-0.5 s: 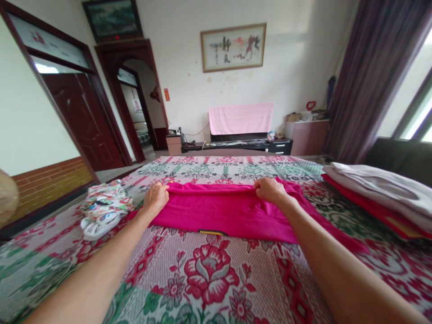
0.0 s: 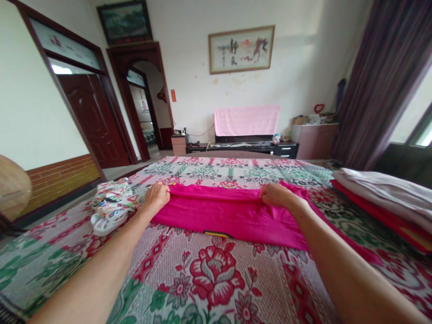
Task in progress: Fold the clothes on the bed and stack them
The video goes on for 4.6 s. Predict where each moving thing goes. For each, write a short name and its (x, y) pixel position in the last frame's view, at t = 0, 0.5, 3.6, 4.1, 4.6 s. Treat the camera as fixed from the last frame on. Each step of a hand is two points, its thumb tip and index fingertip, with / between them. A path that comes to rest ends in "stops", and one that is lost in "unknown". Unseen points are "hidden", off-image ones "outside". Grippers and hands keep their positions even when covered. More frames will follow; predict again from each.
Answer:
left hand: (166, 193)/(169, 193) (165, 196)/(169, 194) (162, 198)/(155, 201) (156, 201)/(157, 201) (160, 190)/(161, 192)

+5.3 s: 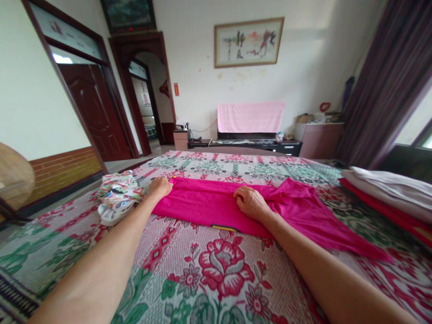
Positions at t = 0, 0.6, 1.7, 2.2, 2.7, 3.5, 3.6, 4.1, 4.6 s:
left hand: (172, 182)/(167, 185) (178, 178)/(177, 173) (208, 188)/(206, 181) (183, 184)/(183, 182) (204, 188)/(202, 184) (177, 182)/(180, 181) (168, 182)/(171, 184) (151, 215)/(162, 205) (153, 204)/(163, 201)
right hand: (240, 198)/(234, 199) (241, 196)/(234, 194) (241, 197)/(236, 194) (240, 197)/(236, 191) (240, 197)/(236, 191) (240, 196)/(236, 191) (241, 197)/(237, 191) (240, 220)/(235, 218) (249, 230)/(237, 221)

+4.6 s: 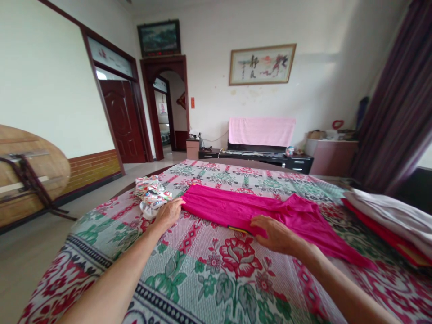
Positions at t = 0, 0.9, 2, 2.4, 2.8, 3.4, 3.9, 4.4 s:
left hand: (179, 205)/(186, 203) (182, 202)/(186, 200) (185, 209)/(186, 205) (227, 206)/(230, 200) (268, 216)/(270, 210) (270, 219)/(271, 216) (274, 214)/(279, 213) (273, 213)/(275, 206)
right hand: (258, 234)/(248, 225) (250, 227)/(244, 222) (254, 224)/(249, 222) (288, 214)/(286, 203) (290, 216)/(289, 204) (290, 206)/(285, 205) (293, 212)/(288, 208) (290, 210)/(284, 209)

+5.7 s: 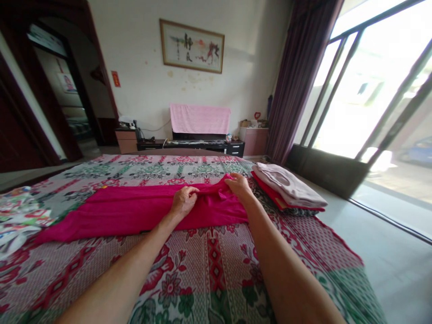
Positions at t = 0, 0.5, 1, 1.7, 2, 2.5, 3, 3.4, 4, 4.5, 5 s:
left hand: (194, 194)/(199, 192) (208, 199)/(216, 193) (209, 184)/(213, 180) (199, 192)/(207, 188) (199, 194)/(206, 180) (193, 188)/(199, 186) (189, 192)/(198, 191) (199, 193)/(202, 192) (198, 195)/(200, 195) (192, 194)/(198, 191) (190, 196)/(194, 192)
right hand: (225, 181)/(226, 175) (222, 181)/(220, 175) (229, 186)/(226, 186) unknown

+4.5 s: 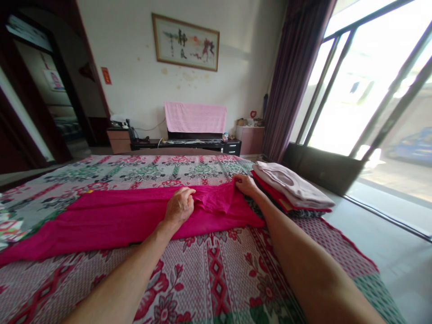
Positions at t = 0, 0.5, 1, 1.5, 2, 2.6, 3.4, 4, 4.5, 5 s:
left hand: (189, 196)/(195, 193) (186, 199)/(191, 194) (184, 197)/(190, 195) (202, 196)/(205, 196) (207, 203)/(210, 199) (208, 206)/(210, 203) (208, 207)/(211, 200) (153, 217)/(158, 213) (120, 224)/(126, 215) (57, 224)/(56, 222)
right hand: (237, 183)/(231, 178) (238, 183)/(233, 180) (239, 183)/(233, 181) (242, 176)/(240, 173) (231, 182)/(232, 180) (237, 180)/(236, 177) (229, 189)/(225, 184) (208, 189)/(203, 184) (185, 205)/(185, 196) (186, 205)/(185, 196)

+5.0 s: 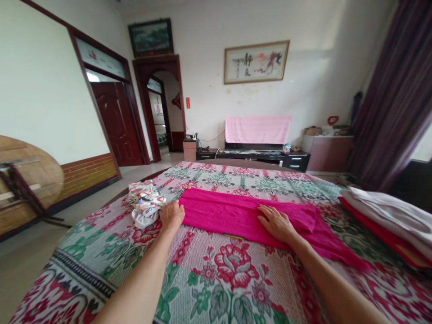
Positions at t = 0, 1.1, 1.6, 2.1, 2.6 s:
magenta shirt: (243, 217) (237, 217) (236, 221) (240, 221) (263, 223)
left hand: (181, 205)/(178, 204) (177, 205)/(175, 206) (184, 207)/(186, 204) (184, 209)/(187, 207) (222, 221)/(226, 218)
right hand: (260, 216)/(257, 208) (191, 195)/(187, 195) unknown

